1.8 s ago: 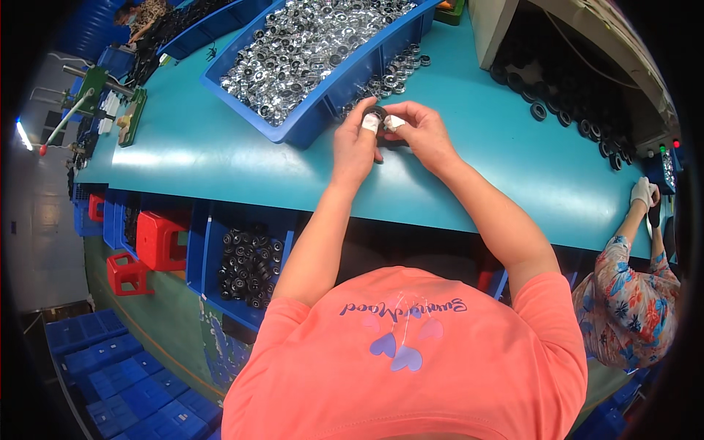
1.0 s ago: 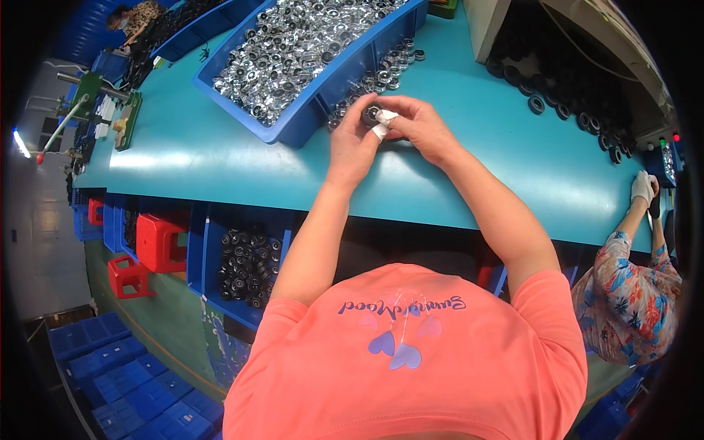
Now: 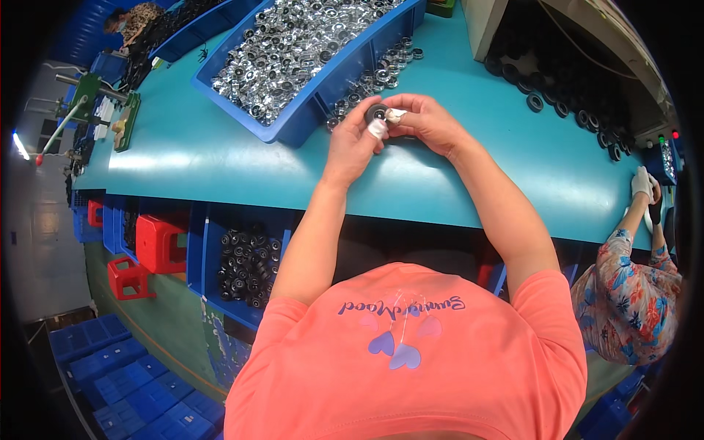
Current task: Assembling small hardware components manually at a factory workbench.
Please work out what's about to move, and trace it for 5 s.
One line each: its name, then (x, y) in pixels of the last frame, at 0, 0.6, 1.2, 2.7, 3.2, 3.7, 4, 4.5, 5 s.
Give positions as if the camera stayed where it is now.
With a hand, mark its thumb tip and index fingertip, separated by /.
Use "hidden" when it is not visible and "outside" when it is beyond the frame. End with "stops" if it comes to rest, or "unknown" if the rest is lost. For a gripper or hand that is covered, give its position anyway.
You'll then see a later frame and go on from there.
black rubber tire: hidden hidden hidden (457, 71) (359, 133) (363, 136) (368, 140) (351, 131) (338, 135)
left hand: (384, 124)/(381, 100) (375, 119)/(382, 104) (385, 128)/(371, 105) (334, 186)/(329, 159) (375, 144)/(363, 112) (382, 149)/(366, 120) (383, 153)/(370, 123) (358, 139)/(355, 116) (314, 130)/(352, 123)
right hand: (388, 116)/(380, 108) (387, 117)/(377, 109) (388, 117)/(376, 106) (455, 87)/(464, 66) (392, 108)/(383, 87) (381, 106)/(378, 87) (385, 105)/(383, 90) (388, 101)/(387, 90) (379, 100)/(373, 84)

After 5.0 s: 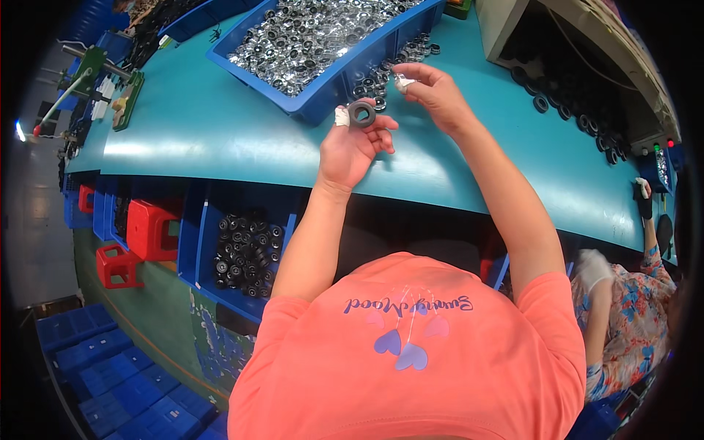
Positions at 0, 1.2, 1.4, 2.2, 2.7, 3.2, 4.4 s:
chrome wheel hub: (400, 79) (395, 105) (396, 108) (378, 114) (379, 117) (373, 123) (374, 116)
left hand: (337, 107)/(376, 104) (345, 109)/(373, 99) (346, 109)/(373, 99) (358, 114)/(377, 101) (375, 117)/(381, 105) (376, 122)/(377, 110) (373, 116)/(379, 106)
right hand: (402, 86)/(395, 71) (401, 119)/(391, 96) (401, 123)/(393, 99) (388, 126)/(386, 115) (391, 126)/(388, 114) (389, 127)/(378, 115) (391, 120)/(378, 110)

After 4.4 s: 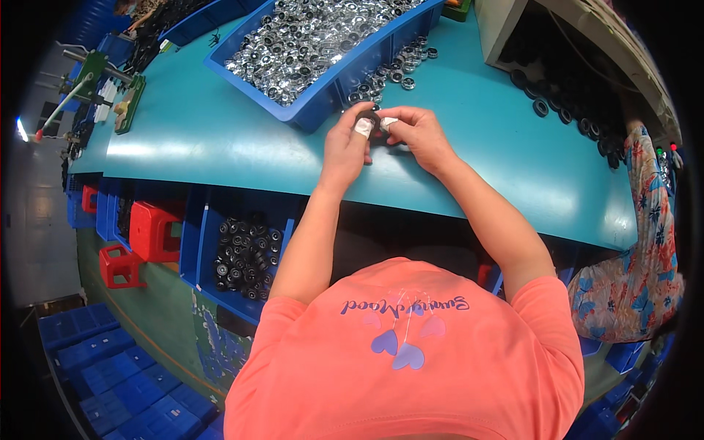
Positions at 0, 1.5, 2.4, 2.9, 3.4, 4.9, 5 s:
black rubber tire: (368, 122) (376, 128) (379, 129) (282, 193) hidden hidden hidden
chrome wheel hub: (368, 123) (377, 128) (379, 128) (283, 193) hidden hidden hidden
black rubber tire: hidden hidden hidden (527, 82) (511, 74) (385, 128) (384, 131)
left hand: (368, 123)/(373, 113) (391, 141)/(383, 113) (397, 144)/(384, 117) (298, 198)/(280, 171) (305, 200)/(295, 170) (361, 123)/(380, 112) (358, 123)/(377, 115)
right hand: (386, 127)/(373, 117) (383, 127)/(377, 123) (392, 112)/(382, 125) (440, 108)/(436, 101) (498, 86)/(510, 71) (388, 118)/(388, 103) (390, 118)/(390, 104)

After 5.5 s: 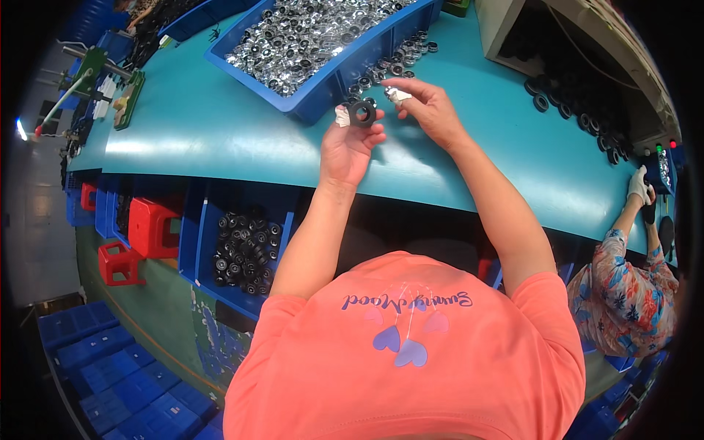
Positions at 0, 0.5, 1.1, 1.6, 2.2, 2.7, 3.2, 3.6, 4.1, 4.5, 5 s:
chrome wheel hub: (391, 92) (389, 101) (387, 102) (385, 104) (386, 103) (381, 108) (379, 113) (366, 120) (365, 121) (368, 115) (367, 113)
left hand: (338, 112)/(363, 108) (338, 109)/(364, 108) (333, 109)/(361, 107) (334, 109)/(362, 106) (335, 109)/(360, 107) (342, 110)/(359, 108) (363, 113)/(366, 104) (368, 117)/(368, 108) (366, 116)/(366, 108) (369, 112)/(370, 98) (367, 109)/(370, 98)
right hand: (396, 102)/(385, 83) (398, 108)/(389, 93) (397, 109)/(387, 94) (394, 111)/(382, 94) (395, 110)/(384, 93) (387, 119)/(380, 100) (387, 122)/(379, 107) (387, 119)/(374, 100) (375, 127)/(367, 113) (380, 121)/(372, 105) (377, 121)/(373, 105)

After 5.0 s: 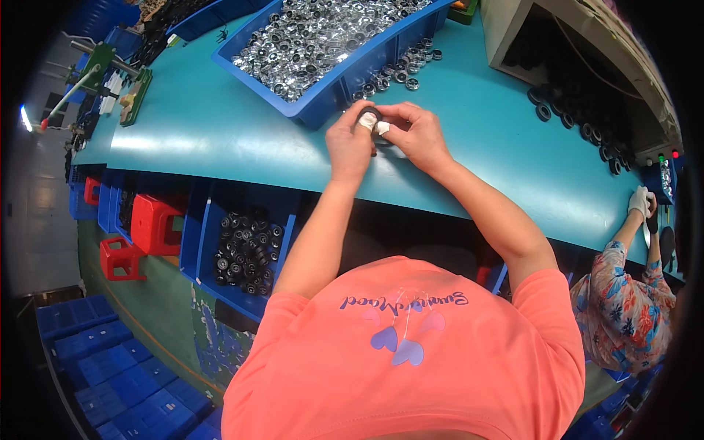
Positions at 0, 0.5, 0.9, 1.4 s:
black rubber tire: (370, 119) (380, 118) stops
left hand: (370, 116)/(372, 104) (386, 129)/(377, 101) (387, 138)/(385, 106) (387, 136)/(383, 107)

